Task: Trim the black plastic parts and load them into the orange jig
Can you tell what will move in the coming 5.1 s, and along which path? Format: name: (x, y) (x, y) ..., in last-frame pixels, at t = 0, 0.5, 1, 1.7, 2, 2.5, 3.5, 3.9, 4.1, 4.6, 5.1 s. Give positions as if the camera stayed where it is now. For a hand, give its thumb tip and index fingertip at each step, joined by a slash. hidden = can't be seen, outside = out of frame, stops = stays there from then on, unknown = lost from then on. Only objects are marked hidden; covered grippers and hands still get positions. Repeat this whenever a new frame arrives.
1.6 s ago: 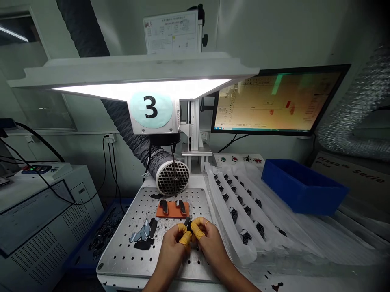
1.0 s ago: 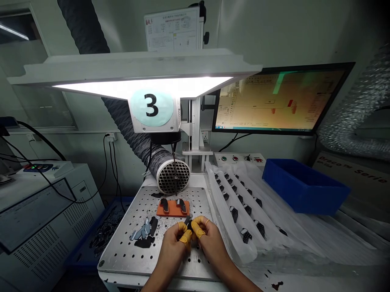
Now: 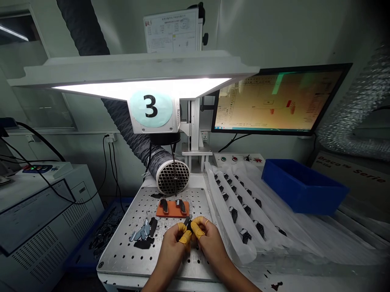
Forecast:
left hand: (190, 236)/(190, 238) (190, 236)/(189, 238) (191, 235)/(189, 239) (190, 237)/(188, 238) (189, 238)/(187, 239) (189, 239)/(187, 239) (188, 239)/(188, 239) (191, 237)/(189, 238) (191, 235)/(189, 238) (191, 227)/(186, 233) (188, 225)/(183, 230)

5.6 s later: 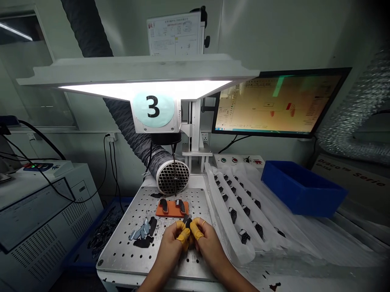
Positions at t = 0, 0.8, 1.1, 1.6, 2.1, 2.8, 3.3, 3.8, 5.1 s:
black plastic part: (187, 221) (188, 222) (188, 221) (187, 221) (187, 222) (187, 222) (179, 219) (173, 211) (176, 204)
black patterned plastic part: (181, 206) (181, 206) (181, 206) (181, 206) (181, 206) (181, 206) (181, 206) (181, 206) (183, 217)
left hand: (191, 232)/(189, 235) (190, 232)/(188, 235) (191, 232)/(189, 235) (191, 233)/(188, 235) (191, 232)/(189, 236) (192, 231)/(189, 236) (183, 224)/(180, 231) (182, 218)/(182, 217) (184, 227)/(186, 235)
right hand: (191, 227)/(193, 232) (192, 229)/(193, 233) (193, 230)/(193, 234) (192, 229)/(193, 233) (192, 229)/(193, 233) (192, 228)/(193, 233) (189, 220)/(188, 223) (183, 205)/(181, 206) (184, 206)/(179, 197)

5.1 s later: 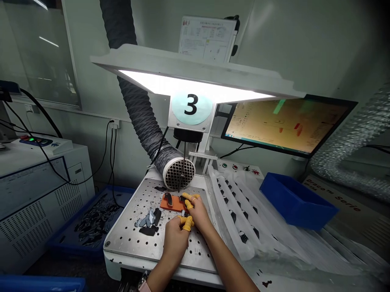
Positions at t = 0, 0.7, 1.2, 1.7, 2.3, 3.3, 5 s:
black patterned plastic part: (186, 212) (185, 211) (184, 210) (187, 207) (215, 151) (224, 151) hidden
left hand: (190, 221)/(192, 229) (188, 223)/(192, 225) (189, 217)/(191, 224) (188, 222)/(191, 228) (195, 228)/(194, 234) (196, 229)/(195, 235) unknown
right hand: (188, 202)/(184, 193) (188, 203)/(184, 194) (190, 206)/(181, 196) (192, 204)/(190, 208) (219, 157)/(218, 152) (229, 157)/(226, 151) (288, 199)/(292, 191)

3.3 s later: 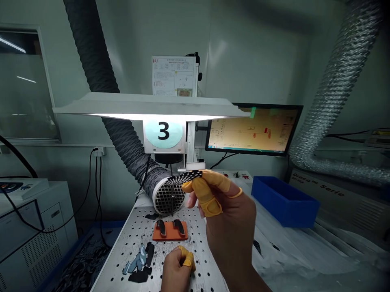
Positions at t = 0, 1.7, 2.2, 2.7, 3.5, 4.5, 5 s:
blue plastic bin: (285, 202) (279, 198) (297, 200) (299, 204) stops
white foam sheet: (265, 223) (265, 223) (265, 223) (266, 218) (252, 218) (255, 227) (262, 221)
right hand: (195, 180)/(191, 175) (274, 202)/(275, 192) (319, 205)/(304, 192) (304, 235)/(302, 241) (293, 253)/(295, 253) (271, 250)/(267, 240) (294, 234)/(284, 228)

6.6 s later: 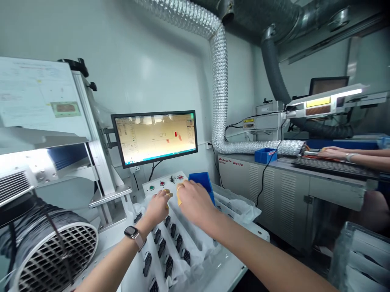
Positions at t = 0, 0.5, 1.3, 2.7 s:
right hand: (182, 201)/(178, 199) outside outside outside

